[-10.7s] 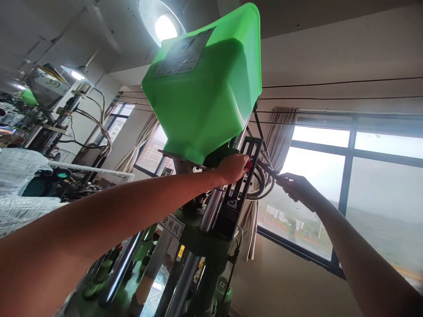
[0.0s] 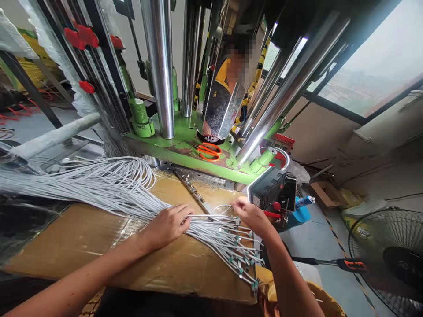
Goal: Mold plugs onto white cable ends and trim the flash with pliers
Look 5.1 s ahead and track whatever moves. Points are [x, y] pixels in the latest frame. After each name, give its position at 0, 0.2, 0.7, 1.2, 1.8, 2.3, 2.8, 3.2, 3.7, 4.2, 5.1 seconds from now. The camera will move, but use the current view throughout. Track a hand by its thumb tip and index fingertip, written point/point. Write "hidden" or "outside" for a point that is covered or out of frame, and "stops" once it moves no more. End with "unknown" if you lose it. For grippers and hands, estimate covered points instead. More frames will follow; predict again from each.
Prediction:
single white cable: [182, 217] [184, 226] [213, 220] [215, 214] [217, 211] [220, 209] stops
left hand: [189, 216]/[193, 219] [182, 227]/[188, 228] [216, 227]/[222, 220] [220, 213]/[227, 214] [220, 208]/[226, 212] [223, 207]/[228, 215] [221, 207]/[227, 215] [221, 208]/[228, 214] [223, 209]/[223, 218] [223, 209]/[225, 217] [223, 210]/[228, 214]
right hand: [236, 207]/[231, 208] [239, 229]/[237, 220] [234, 219]/[231, 220] [227, 213]/[225, 214] [229, 212]/[227, 212] [231, 212]/[226, 212] [230, 213]/[228, 211] [230, 213]/[229, 211] [229, 215]/[229, 213] [231, 214]/[229, 212] [231, 211]/[227, 211]

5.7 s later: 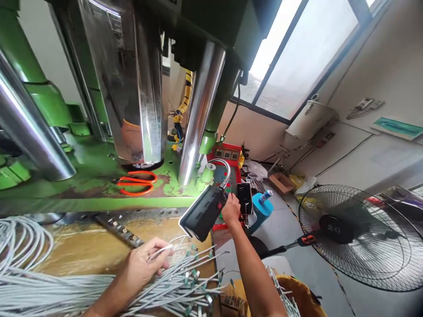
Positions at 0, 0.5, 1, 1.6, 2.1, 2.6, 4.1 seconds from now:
single white cable: [155, 254] [129, 271] outside outside outside outside outside
black and orange pliers: hidden [238, 209] outside outside outside outside outside
left hand: [170, 252]/[169, 256] [154, 260]/[160, 258] [143, 292]/[149, 285] outside/[131, 314] outside outside outside
right hand: [222, 202]/[226, 196] [242, 205]/[233, 204] outside/[171, 311] outside/[160, 312] unknown

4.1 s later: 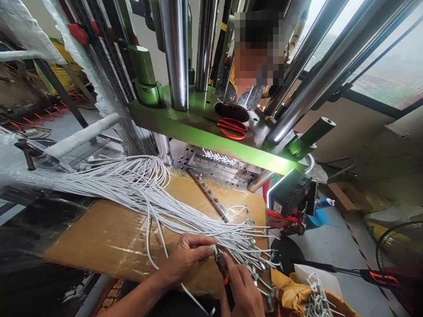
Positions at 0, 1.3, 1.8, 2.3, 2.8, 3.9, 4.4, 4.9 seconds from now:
left hand: [215, 250]/[216, 247] [210, 244]/[214, 240] [207, 251]/[202, 247] [208, 256]/[208, 258] [209, 254]/[214, 253] [210, 255]/[214, 257] stops
right hand: [227, 283]/[225, 255] [219, 281]/[217, 253] [223, 293]/[222, 250] [221, 286]/[215, 261] [221, 288]/[219, 260] [226, 293]/[220, 260] [222, 292]/[218, 258] [217, 297]/[212, 266]

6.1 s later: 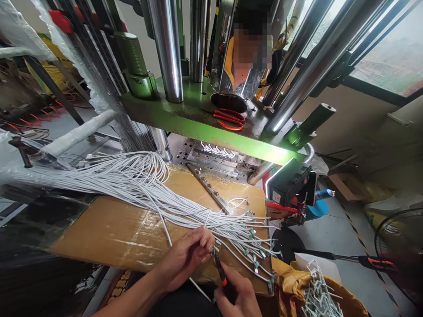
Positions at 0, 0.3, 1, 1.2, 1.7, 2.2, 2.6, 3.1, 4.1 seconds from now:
single white cable: [169, 238] [168, 239] [170, 241] [172, 243] [173, 246] [174, 246] [173, 244] [174, 245] [175, 247]
black and orange pliers: [223, 278] [224, 277] [260, 288] [237, 255] [240, 264] [242, 257] [237, 276] [238, 278] [241, 283]
left hand: [206, 228]/[202, 247] [207, 233]/[204, 253] [212, 229]/[217, 236] [216, 237]/[220, 243] [226, 248]/[222, 258] [226, 261]/[227, 259] [224, 253]/[225, 253] [225, 254]/[229, 257] [227, 255]/[232, 254]
right hand: [219, 289]/[212, 261] [220, 286]/[216, 257] [242, 279]/[244, 262] [222, 259]/[226, 244] [228, 259]/[230, 259] [228, 256]/[229, 253] [237, 276]/[238, 253] [236, 277]/[231, 260] [245, 292]/[239, 263]

